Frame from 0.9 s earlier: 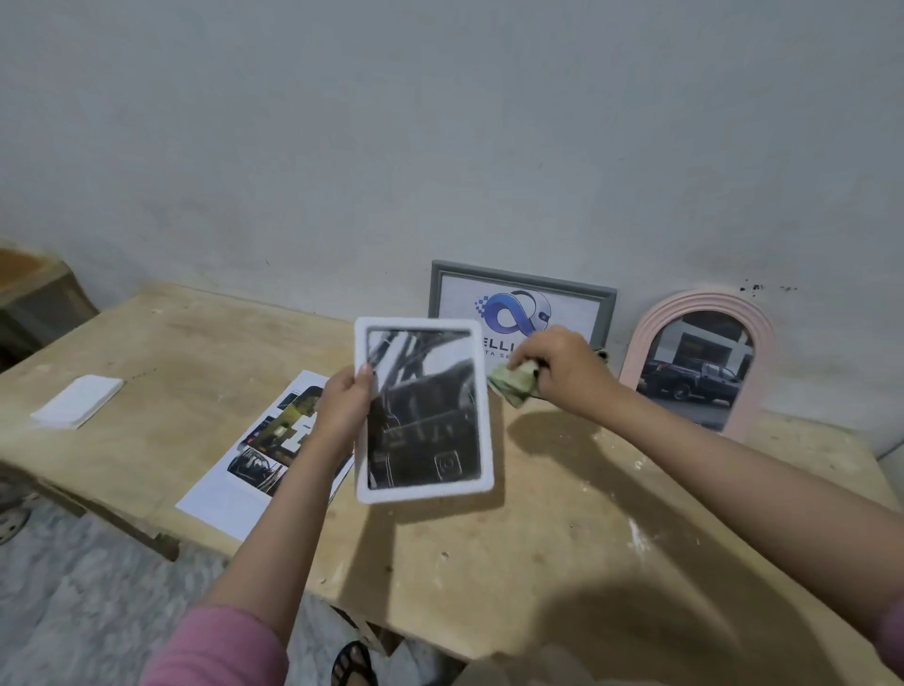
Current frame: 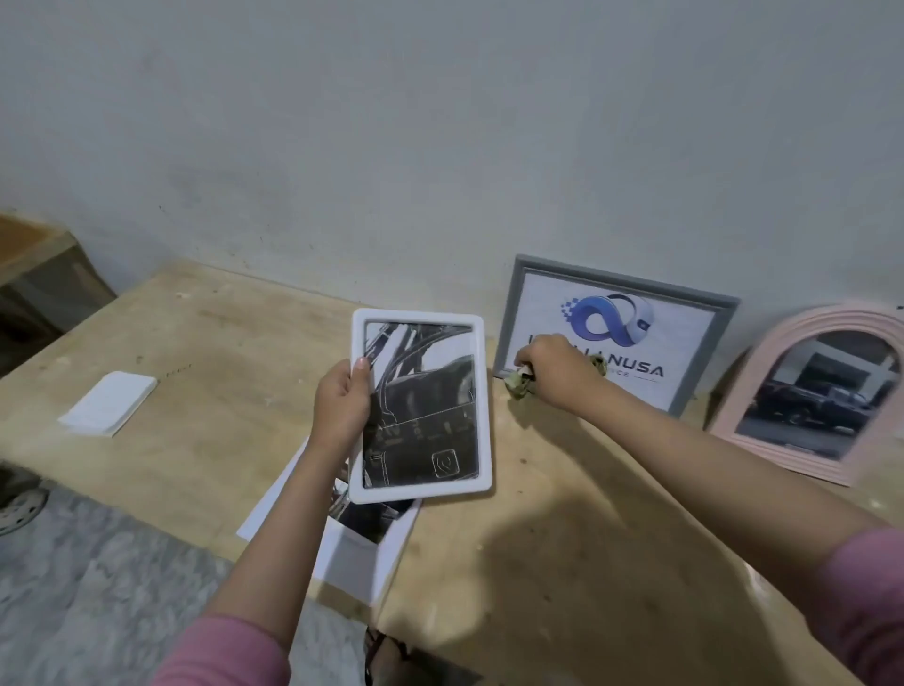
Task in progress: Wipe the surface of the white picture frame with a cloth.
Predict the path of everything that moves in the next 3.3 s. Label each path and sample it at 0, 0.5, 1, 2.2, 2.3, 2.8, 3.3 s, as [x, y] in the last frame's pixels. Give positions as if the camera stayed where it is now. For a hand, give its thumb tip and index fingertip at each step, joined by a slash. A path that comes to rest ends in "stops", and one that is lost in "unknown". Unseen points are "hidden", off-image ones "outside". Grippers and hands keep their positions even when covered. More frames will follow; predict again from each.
white picture frame: [420, 406] [346, 375] [340, 370] outside outside outside outside
green cloth: [525, 379] [426, 326] [429, 330] [478, 368] [478, 368] hidden hidden
left hand: [361, 357]/[369, 387] [296, 332]/[305, 352] [296, 330]/[312, 341] [790, 491]/[819, 491] [855, 510]/[889, 508] outside outside
right hand: [546, 366]/[525, 368] [451, 335]/[439, 322] [429, 358]/[415, 359] outside outside outside outside

